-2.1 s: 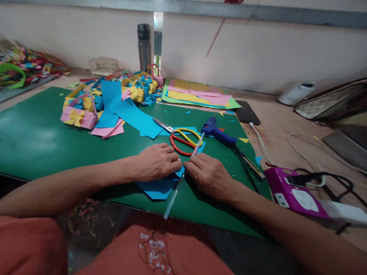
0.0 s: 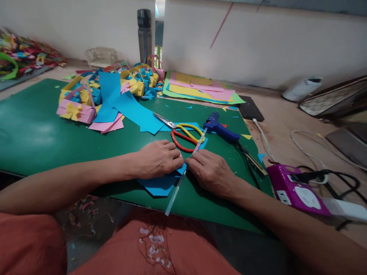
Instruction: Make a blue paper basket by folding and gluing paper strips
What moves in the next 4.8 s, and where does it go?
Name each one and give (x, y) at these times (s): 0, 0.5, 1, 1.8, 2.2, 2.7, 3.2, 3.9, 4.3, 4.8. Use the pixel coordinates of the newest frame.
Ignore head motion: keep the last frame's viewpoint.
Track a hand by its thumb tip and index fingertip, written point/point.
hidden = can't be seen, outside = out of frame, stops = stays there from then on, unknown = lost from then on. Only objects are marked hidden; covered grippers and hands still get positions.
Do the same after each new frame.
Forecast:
left hand: (179, 164)/(175, 162) (179, 164)/(175, 163) (177, 164)/(175, 162) (178, 163)/(176, 162) (177, 164)/(175, 162) (177, 164)/(176, 161) (178, 163)/(176, 162) (179, 164)/(176, 162) (178, 161)/(175, 160) (175, 155)/(176, 156)
right hand: (189, 163)/(190, 169) (189, 163)/(190, 169) (189, 162)/(191, 168) (188, 163)/(191, 168) (188, 163)/(190, 168) (188, 163)/(189, 167) (187, 163)/(188, 167) (188, 163)/(188, 167) (188, 163)/(189, 168) (192, 161)/(186, 157)

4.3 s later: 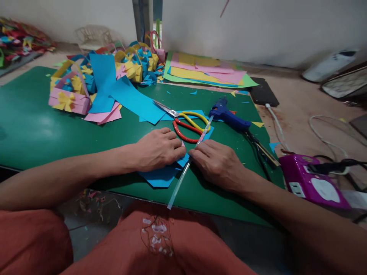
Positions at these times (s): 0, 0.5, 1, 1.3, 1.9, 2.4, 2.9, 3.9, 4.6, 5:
folded blue paper basket: (165, 171) (164, 167) (170, 165) (171, 167) (169, 169) (187, 151) (197, 165) (194, 160) (201, 149) (192, 152)
left hand: (181, 153)/(178, 152) (178, 146)/(179, 147) (178, 142)/(187, 142) (176, 145)/(187, 144) (173, 145)/(189, 149) (196, 158)/(191, 160) (201, 165)/(200, 168) (207, 143)/(250, 139) (190, 157)/(192, 153) (190, 154)/(196, 155)
right hand: (192, 155)/(193, 160) (196, 153)/(190, 149) (204, 147)/(196, 141) (199, 156)/(194, 147) (204, 157)/(197, 150) (223, 148)/(218, 141) (227, 147)/(222, 141) (215, 162)/(205, 164) (217, 141)/(229, 154) (207, 150)/(204, 137)

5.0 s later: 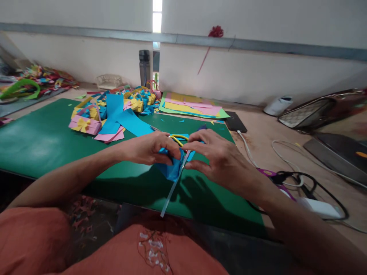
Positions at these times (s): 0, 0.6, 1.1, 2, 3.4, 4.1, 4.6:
folded blue paper basket: (174, 161) (183, 154) (182, 151) (181, 152) (195, 152) stops
left hand: (173, 162)/(177, 163) (176, 121)/(172, 122) (180, 147)/(164, 152) (180, 144)/(164, 151) (190, 172)/(190, 167) (189, 168)/(187, 169) (180, 151)/(172, 162)
right hand: (185, 161)/(182, 151) (181, 172)/(186, 171) (180, 175)/(182, 175) (180, 177)/(182, 178) (187, 165)/(182, 165) (183, 165)/(181, 162) (186, 164)/(180, 163)

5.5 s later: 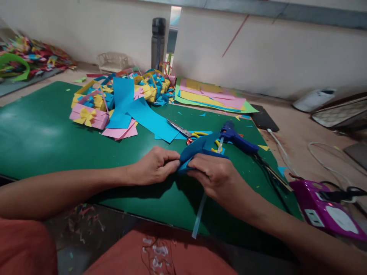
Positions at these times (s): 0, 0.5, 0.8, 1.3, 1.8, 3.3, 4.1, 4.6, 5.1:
folded blue paper basket: (197, 152) (198, 152) (196, 151) (197, 154) (197, 154) (201, 153) (193, 146) (196, 159) (192, 160)
left hand: (178, 163)/(172, 173) (182, 176)/(173, 174) (184, 161)/(173, 173) (179, 164)/(169, 171) (178, 166)/(175, 172) (180, 164)/(193, 165) (182, 153)/(168, 160) (179, 152)/(168, 160) (180, 151)/(168, 158)
right hand: (188, 169)/(188, 176) (192, 167)/(193, 177) (191, 167)/(192, 180) (188, 175)/(188, 179) (189, 173)/(190, 181) (194, 169)/(188, 171) (186, 191)/(174, 173) (227, 158)/(219, 146) (213, 180)/(209, 157)

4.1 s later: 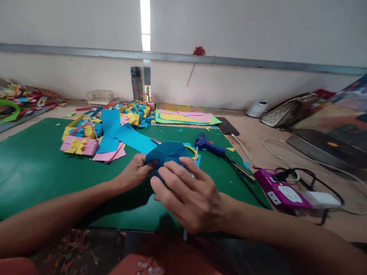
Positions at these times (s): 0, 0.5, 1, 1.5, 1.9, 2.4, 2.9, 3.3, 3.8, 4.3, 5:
folded blue paper basket: (169, 155) (171, 164) (168, 166) (168, 168) (168, 168) (170, 170) (173, 167) (174, 168) (159, 145) (172, 129) (178, 134)
left hand: (161, 162)/(152, 170) (160, 161)/(153, 170) (160, 160)/(152, 169) (160, 162)/(155, 171) (161, 163)/(159, 172) (163, 166)/(155, 176) (164, 168)/(166, 166) (153, 169)/(164, 164) (147, 147)/(149, 141) (166, 127)/(163, 118) (191, 195)/(193, 190)
right hand: (164, 188)/(154, 176) (191, 158)/(186, 151) (186, 178)/(181, 161) (188, 174)/(181, 167) (188, 172)/(186, 171) (188, 168)/(186, 168) (189, 162)/(184, 160) (195, 162)/(189, 167) (196, 159)/(191, 161) (219, 180)/(211, 182) (216, 184)/(202, 184)

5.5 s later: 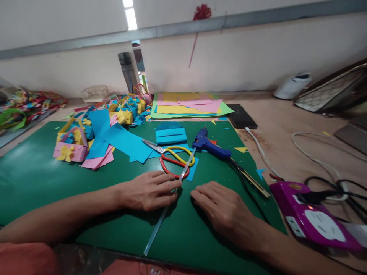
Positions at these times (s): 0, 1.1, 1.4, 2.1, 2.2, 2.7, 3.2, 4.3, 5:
folded blue paper basket: (171, 134) (171, 134) (171, 134) (171, 134) (171, 134) (171, 134) (171, 134) (184, 138) hidden
blue hot glue gun: (208, 145) (212, 129) (222, 127) (223, 146) (221, 145) (245, 144) (237, 148) (240, 145) (242, 145)
red and yellow scissors: (171, 157) (171, 157) (171, 157) (172, 158) (171, 157) (178, 151) (135, 107) (158, 120) (158, 120)
left hand: (170, 198)/(175, 195) (146, 149)/(151, 141) (146, 150)/(144, 146) (177, 176)/(183, 165) (178, 172)/(185, 163) (173, 154)/(191, 146) (150, 110)/(152, 109) (177, 143)/(178, 133) (179, 135)/(181, 131)
right hand: (199, 198)/(190, 198) (223, 141)/(222, 125) (228, 138)/(228, 125) (219, 156)/(218, 154) (218, 158)/(217, 155) (239, 158)/(235, 147) (233, 163)/(228, 151) (237, 160)/(231, 155) (239, 158)/(233, 148)

